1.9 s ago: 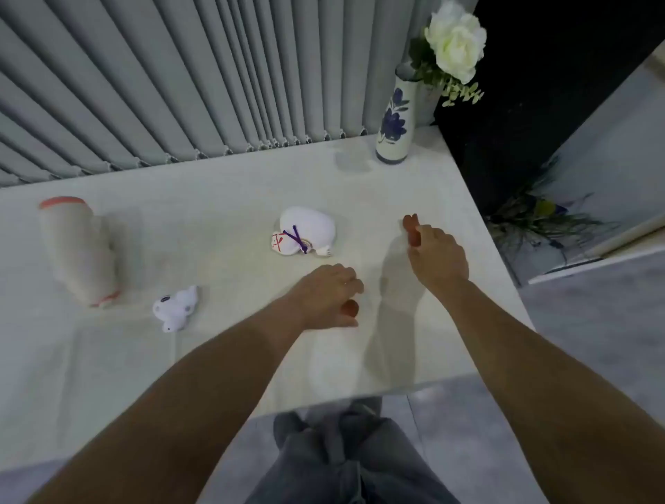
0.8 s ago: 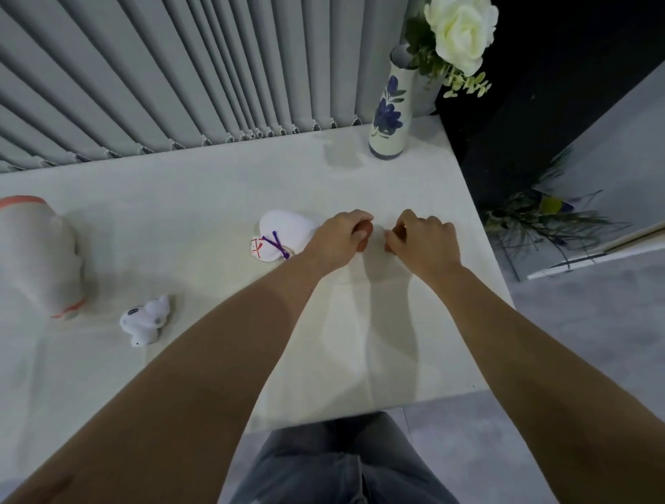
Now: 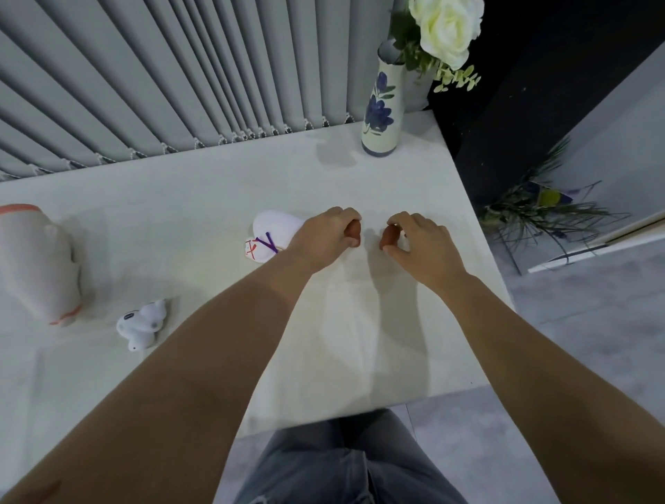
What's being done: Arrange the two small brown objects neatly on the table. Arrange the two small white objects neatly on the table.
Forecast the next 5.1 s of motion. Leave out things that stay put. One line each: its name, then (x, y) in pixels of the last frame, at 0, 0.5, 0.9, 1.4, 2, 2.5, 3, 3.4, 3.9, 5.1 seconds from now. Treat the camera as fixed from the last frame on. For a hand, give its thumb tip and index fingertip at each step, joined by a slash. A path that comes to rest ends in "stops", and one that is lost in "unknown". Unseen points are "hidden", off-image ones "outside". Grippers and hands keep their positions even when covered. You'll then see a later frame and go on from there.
small brown figurine: (353, 232) (360, 203) stops
small brown figurine: (390, 236) (383, 205) stops
white cat figurine with purple ribbon: (272, 235) (272, 235) (272, 235) (272, 235) (272, 235) (271, 221) (278, 211) (300, 209) (307, 212) (306, 216)
tiny white cat figurine: (141, 324) (141, 324) (141, 324) (141, 324) (141, 324) (158, 303) (174, 281) (250, 227) (265, 225) (258, 225)
left hand: (351, 240)/(357, 225) (365, 209)/(355, 196) (358, 211)/(355, 199) (350, 217)/(343, 186) (191, 309)/(180, 289) (143, 337)/(145, 296) (164, 290)/(158, 276) (247, 238)/(241, 224) (259, 233)/(257, 212) (245, 230)/(244, 215)
right hand: (391, 244)/(392, 224) (388, 209)/(382, 192) (388, 208)/(381, 189) (386, 201)/(387, 180) (287, 264)/(280, 239) (296, 245)/(272, 211) (282, 224)/(279, 201) (297, 227)/(302, 201) (308, 228)/(308, 206) (320, 220)/(302, 200)

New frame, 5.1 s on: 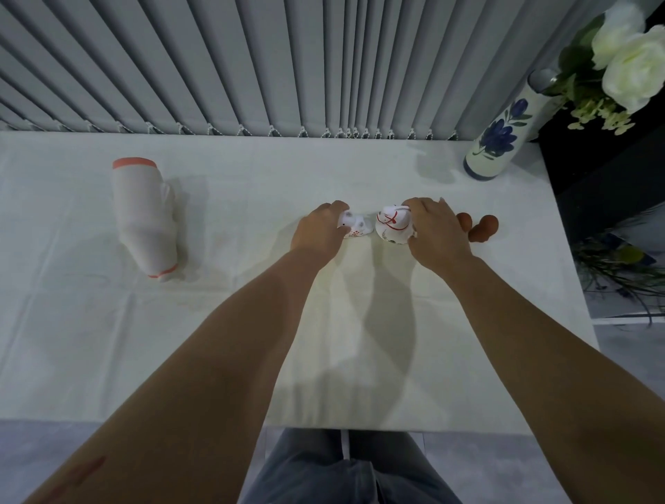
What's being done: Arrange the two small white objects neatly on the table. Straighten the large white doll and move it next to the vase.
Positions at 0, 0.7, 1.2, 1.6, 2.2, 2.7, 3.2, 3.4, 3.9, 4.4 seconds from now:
white cat figurine with purple ribbon: (395, 223) (398, 219) (400, 217) (416, 220) stops
large white ceramic doll: (146, 217) (146, 217) (146, 217) (146, 217) (146, 217) (141, 213) (144, 217) (152, 222) (149, 221) (161, 216)
left hand: (344, 226)/(344, 211) (343, 222)/(343, 200) (343, 223)/(341, 195) (304, 232)/(295, 211) (98, 247)/(115, 206) (127, 242)/(138, 198) (146, 252)/(129, 194) (149, 254)/(133, 203) (155, 243)/(150, 217) (150, 239)/(144, 214)
right hand: (422, 233)/(407, 208) (423, 231)/(416, 202) (417, 231)/(419, 202) (360, 224)/(365, 190) (169, 267)/(193, 231) (144, 268)/(171, 230) (141, 246)/(172, 220) (127, 235)/(158, 211) (87, 190)/(130, 193) (180, 243)/(201, 208)

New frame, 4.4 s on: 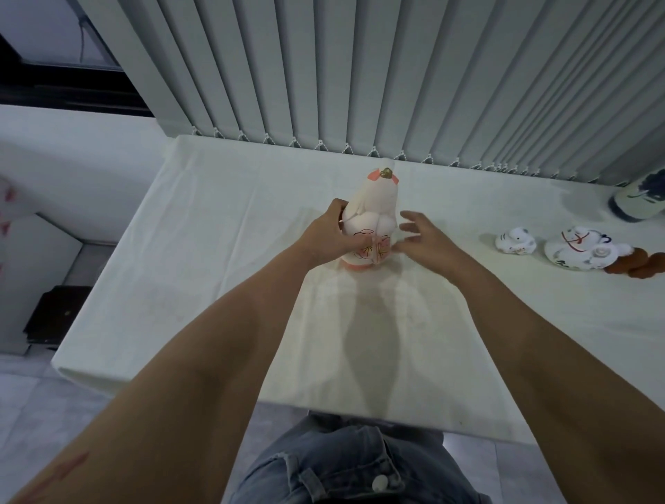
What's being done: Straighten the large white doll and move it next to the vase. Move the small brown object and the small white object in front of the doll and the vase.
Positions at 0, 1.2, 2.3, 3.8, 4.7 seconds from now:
large white ceramic doll: (371, 218) (469, 205) (483, 191) (610, 154) (618, 142)
left hand: (374, 237)/(355, 215) (465, 239)/(449, 205) (486, 221)/(464, 189) (612, 176)/(588, 154) (610, 173)/(588, 160)
right hand: (389, 244)/(399, 216) (453, 251)/(459, 233) (470, 224)/(490, 215) (597, 184)/(614, 170) (632, 192)/(642, 185)

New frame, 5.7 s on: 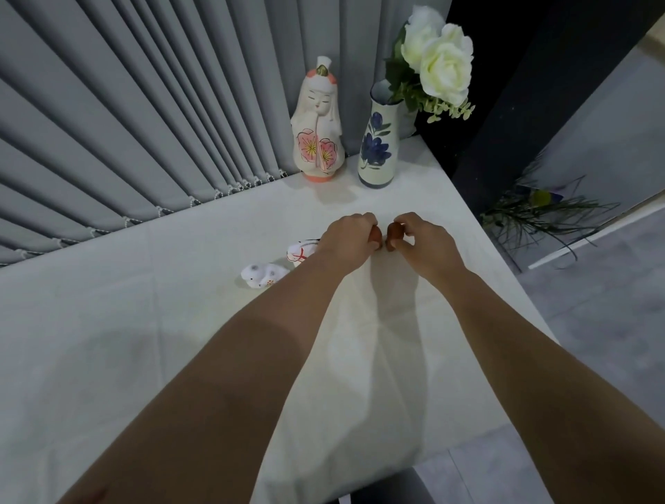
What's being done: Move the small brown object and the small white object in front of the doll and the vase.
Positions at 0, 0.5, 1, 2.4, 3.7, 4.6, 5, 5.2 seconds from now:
small brown figurine: (375, 236) (374, 195) stops
small brown figurine: (395, 235) (396, 194) (397, 194) stops
white cat figurine with purple ribbon: (303, 253) (303, 253) (303, 253) (303, 253) (317, 244) (318, 196) stops
tiny white cat figurine: (263, 275) (263, 275) (263, 275) (263, 275) (267, 253) (278, 194) (279, 188) (277, 186)
left hand: (376, 243)/(372, 231) (373, 201)/(374, 194) (378, 201)/(376, 187) (320, 220)/(315, 207) (266, 253)/(265, 239) (272, 199)/(272, 184) (275, 191)/(277, 175) (274, 189)/(275, 173)
right hand: (399, 238)/(397, 224) (397, 195)/(398, 190) (398, 199)/(401, 189) (371, 224)/(370, 204) (327, 262)/(332, 235) (336, 205)/(337, 183) stops

